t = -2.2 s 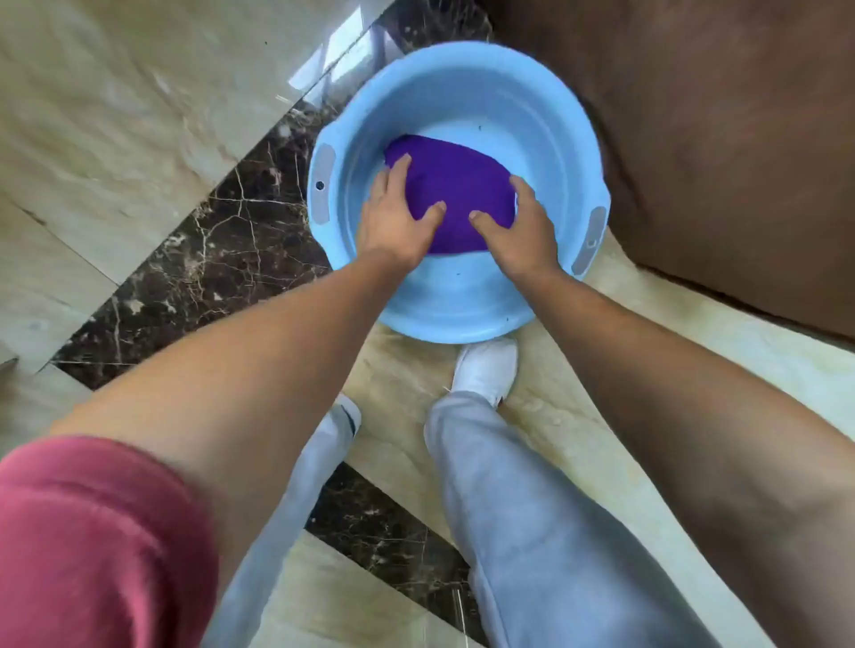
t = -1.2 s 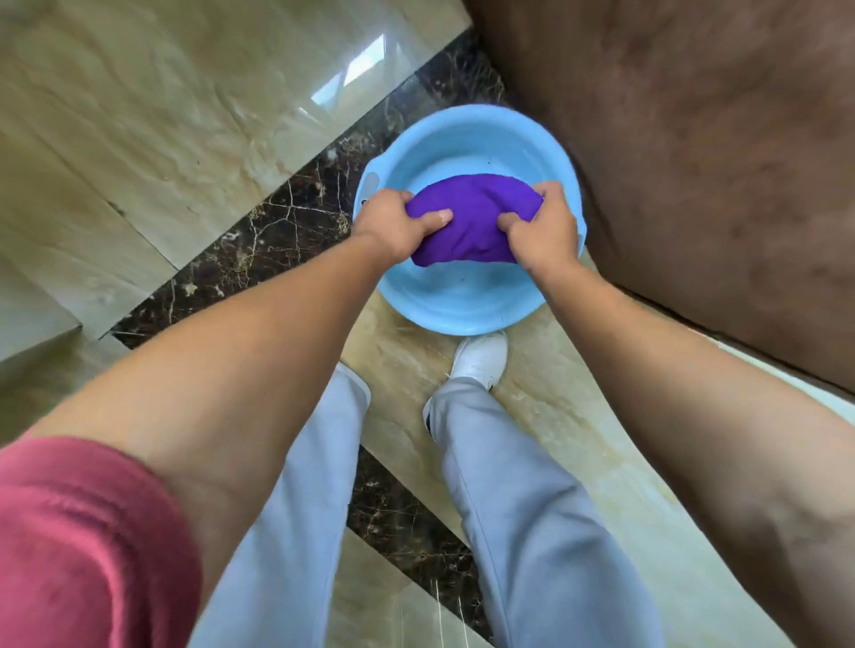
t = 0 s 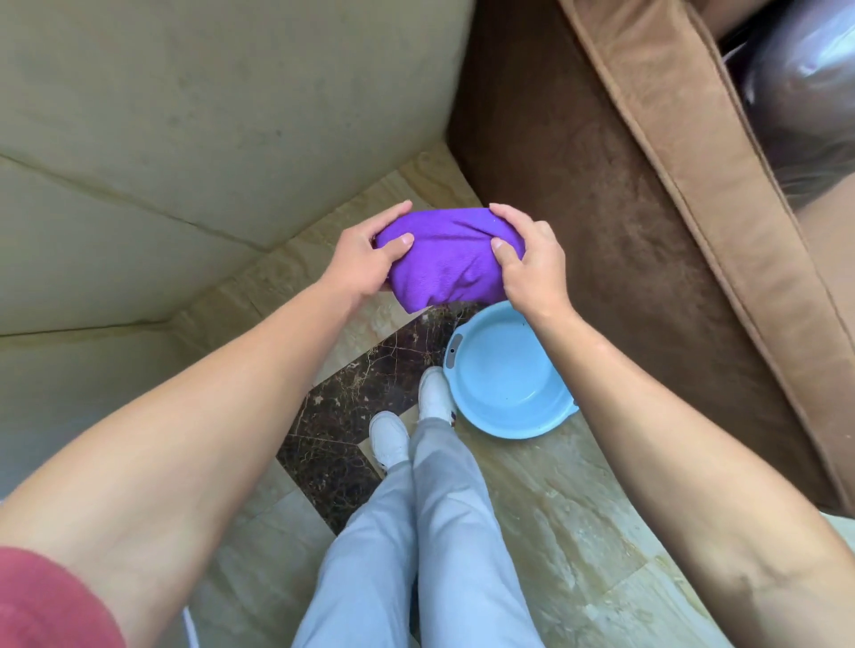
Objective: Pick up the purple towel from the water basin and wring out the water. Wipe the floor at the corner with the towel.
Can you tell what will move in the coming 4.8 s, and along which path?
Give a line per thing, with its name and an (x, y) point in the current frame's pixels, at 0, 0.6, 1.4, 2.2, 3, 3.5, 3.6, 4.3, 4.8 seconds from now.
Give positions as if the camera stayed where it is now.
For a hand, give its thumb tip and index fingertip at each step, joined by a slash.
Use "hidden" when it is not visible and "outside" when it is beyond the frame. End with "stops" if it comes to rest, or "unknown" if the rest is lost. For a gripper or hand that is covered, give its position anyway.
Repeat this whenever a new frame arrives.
purple towel: (449, 254) (421, 198) (406, 175) (404, 168) (374, 201) (395, 188) (377, 198) (369, 206) (407, 165)
left hand: (407, 239)/(406, 206) (397, 194)/(395, 179) (388, 188)/(377, 173) (359, 267)/(330, 238) (365, 264)/(345, 235) (367, 270)/(346, 236) (366, 266)/(345, 231) (352, 278)/(335, 248) (323, 299)/(286, 268)
right hand: (500, 245)/(495, 210) (452, 183)/(451, 157) (428, 158)/(433, 134) (391, 179)/(412, 158) (366, 208)/(382, 183) (383, 198)/(401, 176) (372, 206)/(385, 181) (359, 216)/(377, 192) (397, 172)/(423, 151)

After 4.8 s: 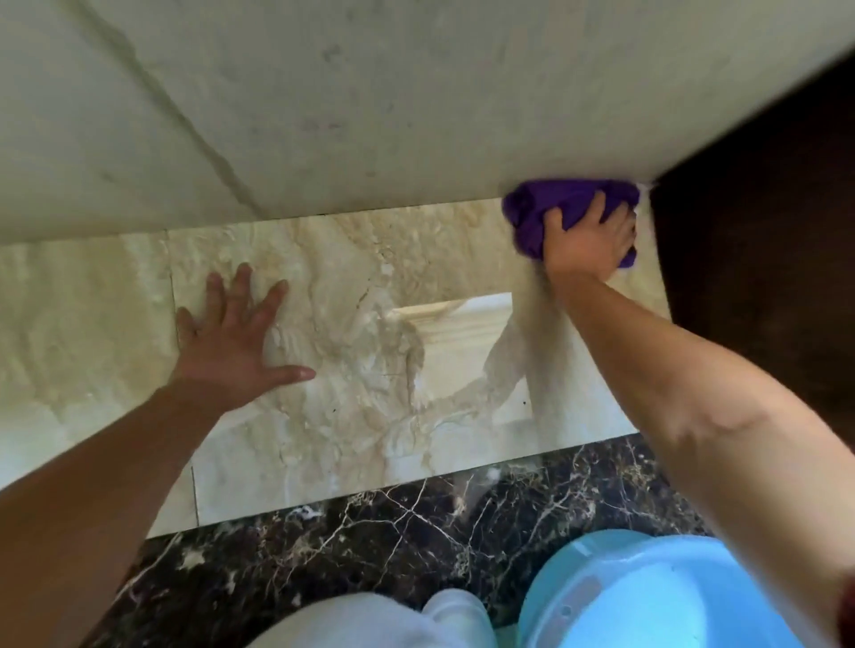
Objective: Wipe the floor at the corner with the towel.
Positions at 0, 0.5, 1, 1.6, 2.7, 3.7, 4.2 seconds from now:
purple towel: (572, 214) (506, 240) (356, 262) (314, 257) (93, 292) (28, 381) (20, 336)
left hand: (315, 373)/(277, 281) (257, 387)/(218, 306) (227, 403)/(188, 323) (202, 409)/(168, 339) (143, 547)/(88, 484) (140, 583)/(79, 505) outside
right hand: (555, 216)/(606, 206) (489, 237)/(544, 221) (315, 278)/(356, 237) (276, 276)/(316, 237) (58, 329)/(82, 271) outside outside

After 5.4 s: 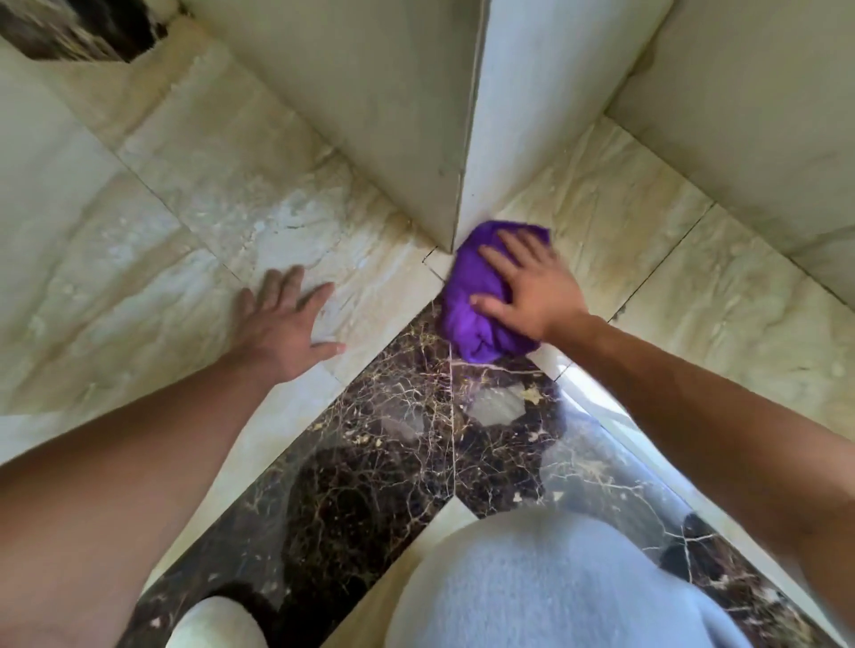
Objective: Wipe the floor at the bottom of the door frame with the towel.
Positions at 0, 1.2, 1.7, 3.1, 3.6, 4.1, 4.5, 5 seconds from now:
purple towel: (488, 290) (429, 272) (334, 208) (337, 187) (342, 202) (228, 91) (270, 134) (185, 49)
left hand: (344, 341)/(327, 277) (284, 347)/(271, 271) (285, 348)/(277, 273) (203, 280)/(174, 202) (184, 274)/(158, 205) (182, 264)/(140, 185) (138, 200)/(98, 134) (131, 197)/(85, 134)
right hand: (475, 297)/(486, 247) (402, 319)/(392, 277) (310, 237)/(310, 199) (330, 239)/(316, 201) (330, 242)/(317, 210) (220, 122)/(205, 90) (247, 170)/(256, 144) (171, 83)/(166, 59)

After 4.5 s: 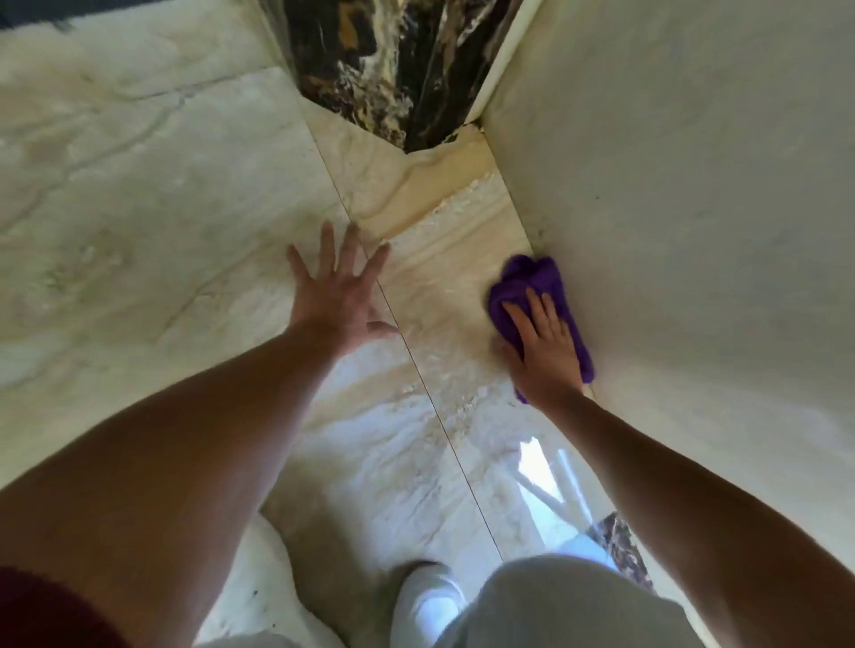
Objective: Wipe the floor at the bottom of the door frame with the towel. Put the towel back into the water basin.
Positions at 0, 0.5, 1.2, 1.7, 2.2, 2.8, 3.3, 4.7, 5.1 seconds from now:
purple towel: (538, 321) (480, 180) (483, 195) (456, 194) (363, 163) (309, 122) (458, 175) (547, 255) hidden
left hand: (399, 335)/(381, 246) (371, 304)/(348, 216) (369, 303)/(352, 211) (338, 282)/(308, 199) (314, 276)/(263, 190) (315, 273)/(263, 187) (312, 272)/(261, 185) (613, 164)/(554, 226) unknown
right hand: (504, 344)/(509, 308) (451, 204)/(451, 171) (435, 181)/(482, 175) (440, 227)/(439, 187) (329, 168)/(357, 142) (305, 170)/(300, 136) (441, 212)/(446, 194) (574, 286)/(567, 231) unknown

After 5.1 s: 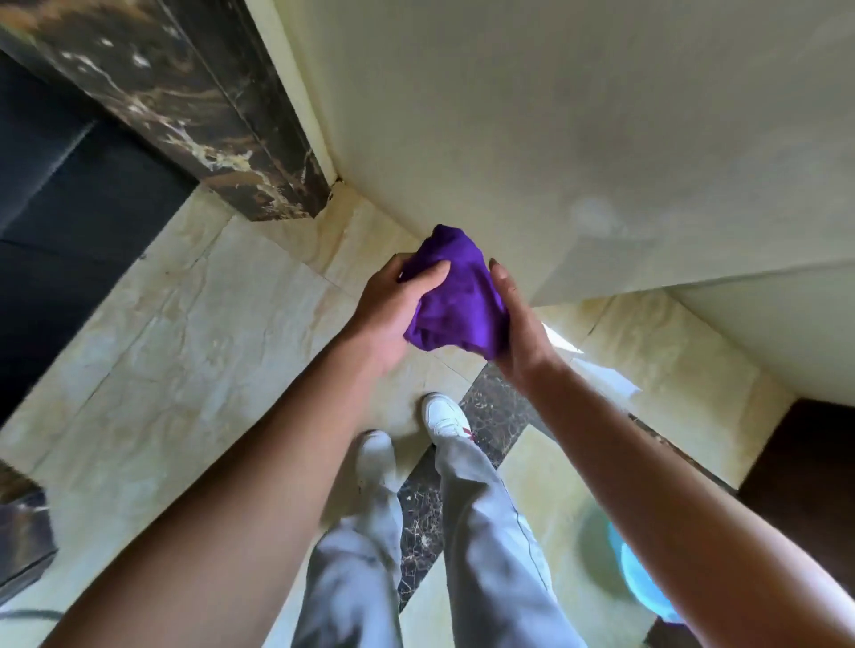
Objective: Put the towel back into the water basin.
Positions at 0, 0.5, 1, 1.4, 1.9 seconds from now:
purple towel: (454, 297) (789, 581) outside (751, 602) (660, 538)
left hand: (452, 272)/(441, 270) (796, 567)/(791, 454) outside (739, 576)/(774, 555) (645, 515)/(671, 498)
right hand: (483, 269)/(475, 271) (841, 608)/outside outside (767, 627)/(797, 618) (671, 569)/(689, 547)

